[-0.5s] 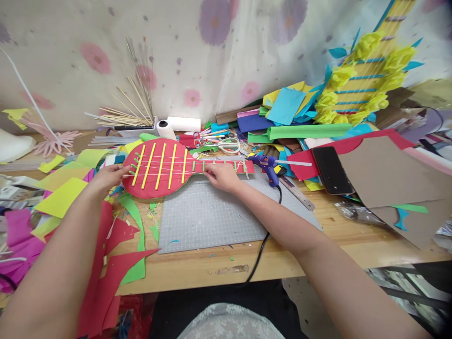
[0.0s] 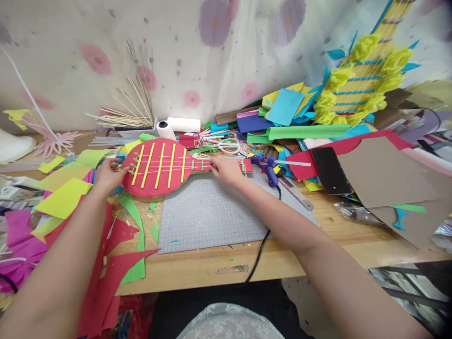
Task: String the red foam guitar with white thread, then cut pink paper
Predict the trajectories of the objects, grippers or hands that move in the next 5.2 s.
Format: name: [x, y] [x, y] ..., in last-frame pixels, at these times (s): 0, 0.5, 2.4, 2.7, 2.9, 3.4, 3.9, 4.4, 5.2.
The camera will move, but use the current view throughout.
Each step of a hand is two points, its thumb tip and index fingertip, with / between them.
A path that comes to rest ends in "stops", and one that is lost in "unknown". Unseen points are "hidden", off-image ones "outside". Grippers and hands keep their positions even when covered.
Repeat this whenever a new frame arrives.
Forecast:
red foam guitar: [172, 168] [172, 167] [176, 177] stops
white thread: [164, 171] [163, 170] [170, 178] [159, 184] [160, 184] [158, 189] [145, 184] [148, 187] [158, 184]
left hand: [130, 167]/[121, 161] [140, 160]/[128, 146] [160, 142]/[157, 154] [149, 183]/[144, 181] [153, 190]/[152, 186] [154, 196]/[156, 194] [138, 185]/[141, 181] [143, 193]/[141, 194] [147, 191]/[137, 175]
right hand: [211, 166]/[210, 167] [211, 178]/[209, 154] [182, 170]/[184, 171] [169, 187]/[168, 185] [169, 185]/[169, 185] [163, 190]/[161, 192] [147, 194]/[148, 196] [149, 188]/[149, 188] [166, 181]/[165, 182]

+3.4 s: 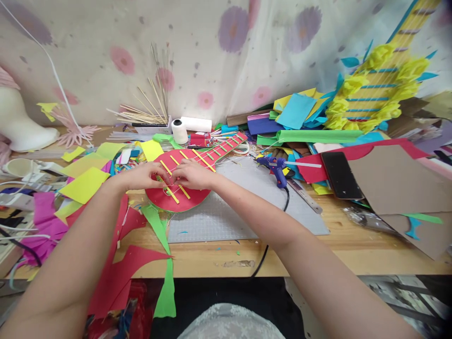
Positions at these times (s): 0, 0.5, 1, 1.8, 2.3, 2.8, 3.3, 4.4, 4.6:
white thread: [172, 181] [159, 176] [162, 179] [170, 177] [177, 173] [179, 173] [182, 178] [179, 179] [178, 179]
left hand: [168, 187]/[169, 186] [154, 175]/[156, 173] [158, 183]/[155, 185] [160, 182]/[151, 168] [162, 185]/[156, 169] [163, 183]/[158, 169] [166, 170]/[162, 162] [181, 185]/[177, 177] [178, 184]/[177, 177]
right hand: [176, 183]/[174, 184] [161, 185]/[161, 188] [163, 180]/[162, 180] [178, 174]/[177, 176] [186, 165]/[185, 164] [193, 161]/[190, 158] [195, 183]/[196, 183] [184, 181]/[184, 181] [181, 183]/[180, 182]

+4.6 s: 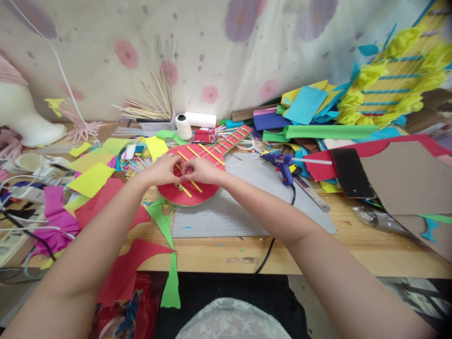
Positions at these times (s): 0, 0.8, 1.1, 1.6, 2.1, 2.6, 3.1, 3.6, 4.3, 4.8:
left hand: [182, 180]/[181, 173] [171, 181]/[172, 184] [177, 184]/[184, 166] [167, 172]/[166, 157] [170, 175]/[159, 159] [170, 175]/[159, 159] [161, 171]/[155, 157] [180, 161]/[183, 159] [177, 178]/[171, 166] [179, 183]/[173, 163]
right hand: [185, 178]/[184, 177] [186, 190]/[184, 191] [190, 185]/[190, 186] [186, 180]/[183, 177] [179, 184]/[173, 179] [181, 183]/[177, 179] [188, 176]/[182, 173] [193, 178]/[194, 175] [190, 183]/[196, 183] [185, 187]/[192, 186]

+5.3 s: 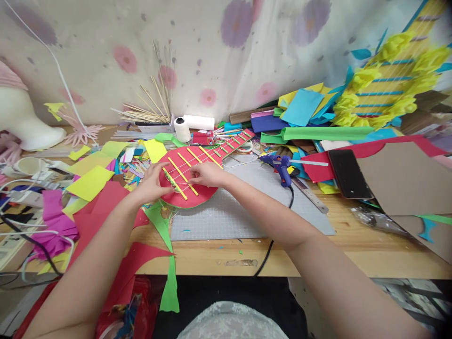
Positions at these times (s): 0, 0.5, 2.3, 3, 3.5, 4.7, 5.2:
red foam guitar: [197, 169] [196, 169] [196, 169] [188, 170] [169, 177] [143, 184] [142, 186]
white thread: [188, 179] [193, 174] [195, 170] [189, 169] [179, 171] [203, 168] [208, 167]
left hand: [174, 188]/[169, 165] [175, 190]/[168, 164] [167, 174]/[161, 160] [151, 177]/[145, 161] [129, 186]/[125, 166] [192, 170]/[188, 152] [202, 177]/[200, 166]
right hand: [189, 182]/[194, 180] [196, 175]/[202, 174] [204, 163]/[212, 167] [196, 162]/[207, 165] [199, 161]/[208, 165] [212, 165]/[221, 167] [211, 163]/[221, 168]

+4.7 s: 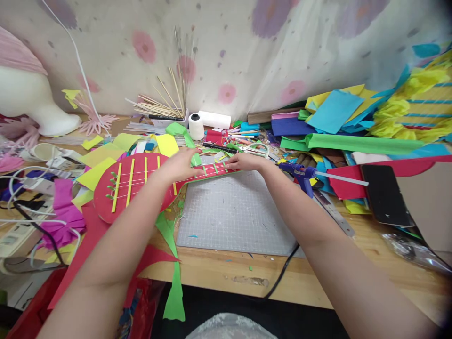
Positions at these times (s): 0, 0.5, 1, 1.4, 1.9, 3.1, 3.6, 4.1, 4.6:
white thread: [215, 169] [221, 169] [225, 176] [229, 174] [232, 174] [242, 185] [239, 189] [243, 177] [243, 174]
left hand: [204, 171]/[202, 151] [213, 179]/[213, 167] [208, 185]/[208, 172] [224, 170]/[223, 170] [227, 173]/[227, 174] [228, 176]/[229, 177] [228, 176]/[227, 178] [227, 172]/[227, 175] [233, 175]/[231, 165]
right hand: [225, 167]/[234, 170] [226, 165]/[236, 171] [232, 173]/[243, 178] [233, 174]/[243, 179] [233, 173]/[243, 179] [241, 184]/[241, 183] [241, 186]/[244, 189] [244, 173]/[245, 174] [244, 171]/[244, 172]

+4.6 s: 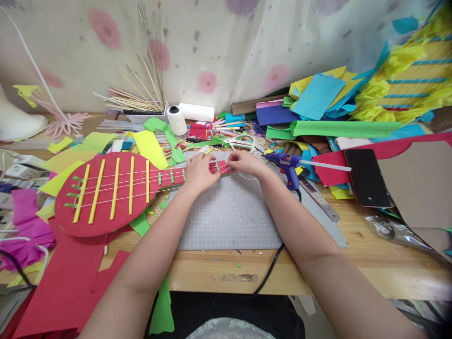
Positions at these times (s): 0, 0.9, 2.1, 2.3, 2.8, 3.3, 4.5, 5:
white thread: [228, 169] [217, 167] [233, 155] [238, 152] [230, 167] [231, 171] [224, 177] [236, 174]
right hand: [229, 166]/[230, 166] [214, 166]/[216, 169] [240, 133]/[243, 140] [255, 115]/[253, 129] [227, 170]/[224, 163] [230, 166]/[229, 169] [231, 182]/[218, 184] [232, 170]/[232, 174]

